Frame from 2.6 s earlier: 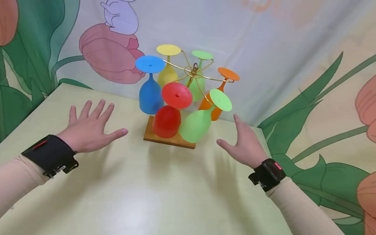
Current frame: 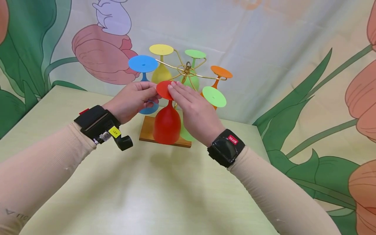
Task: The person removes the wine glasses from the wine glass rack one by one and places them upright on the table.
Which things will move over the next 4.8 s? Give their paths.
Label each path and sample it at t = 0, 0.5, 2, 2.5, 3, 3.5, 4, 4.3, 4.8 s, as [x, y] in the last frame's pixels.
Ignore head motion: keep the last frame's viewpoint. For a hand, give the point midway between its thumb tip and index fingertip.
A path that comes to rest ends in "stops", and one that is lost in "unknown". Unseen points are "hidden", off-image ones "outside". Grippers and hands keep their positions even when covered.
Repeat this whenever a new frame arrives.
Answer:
red plastic wine glass: [167, 116] [161, 111] [154, 162] [161, 155] [162, 149] [159, 150] [141, 144] [115, 128] [70, 114]
left hand: [161, 94] [162, 92] [159, 108] [161, 153] [159, 157] [149, 160] [136, 152] [115, 134] [78, 115]
right hand: [171, 99] [169, 89] [176, 143] [162, 156] [160, 155] [159, 157] [178, 149] [201, 136] [207, 137]

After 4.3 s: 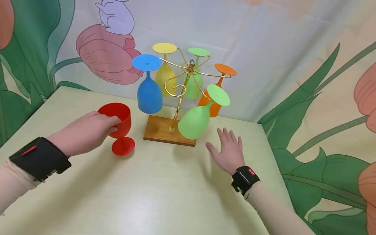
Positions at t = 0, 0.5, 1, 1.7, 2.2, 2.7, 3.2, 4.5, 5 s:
red plastic wine glass: [119, 128] [76, 113] [70, 112] stops
light green plastic wine glass: [201, 116] [201, 116] [201, 116] [201, 116] [201, 116] [201, 116] [199, 115] [200, 104] [220, 120]
left hand: [119, 133] [83, 115] [79, 114] [91, 97] [158, 102] [178, 99] stops

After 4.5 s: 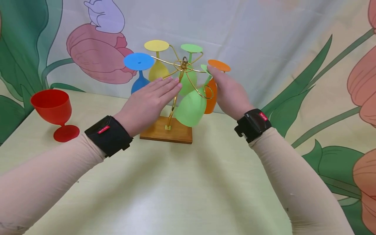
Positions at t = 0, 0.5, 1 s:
light green plastic wine glass: [195, 101] [215, 117] [193, 141]
right hand: [206, 81] [223, 97] [206, 130]

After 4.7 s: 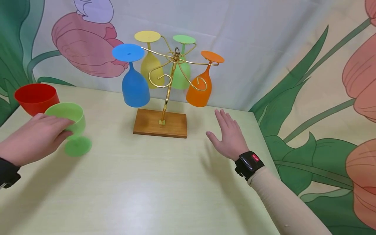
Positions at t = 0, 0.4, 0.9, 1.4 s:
left hand: [83, 132] [89, 124] [120, 135] [122, 146]

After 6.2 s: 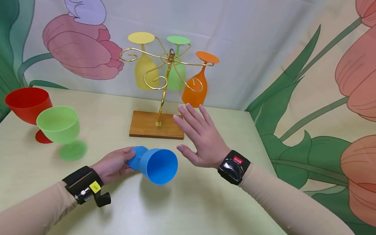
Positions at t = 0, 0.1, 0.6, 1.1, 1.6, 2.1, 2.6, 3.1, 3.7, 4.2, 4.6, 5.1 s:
blue plastic wine glass: [153, 164] [154, 160] [149, 157] [150, 153] [167, 141] [227, 122] [252, 129] [251, 130] [244, 134] stops
left hand: [139, 146] [139, 146] [142, 147] [143, 148] [147, 145] unknown
right hand: [173, 130] [169, 137] [156, 156] [159, 158] [174, 146] [222, 123] [243, 123] [242, 125] [236, 108] [208, 84] [204, 65] [200, 67]

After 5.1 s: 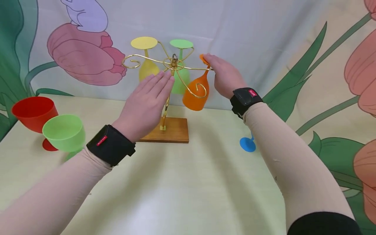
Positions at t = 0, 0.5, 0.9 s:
orange plastic wine glass: [199, 87] [205, 94] [192, 83]
right hand: [203, 69] [203, 74] [192, 62]

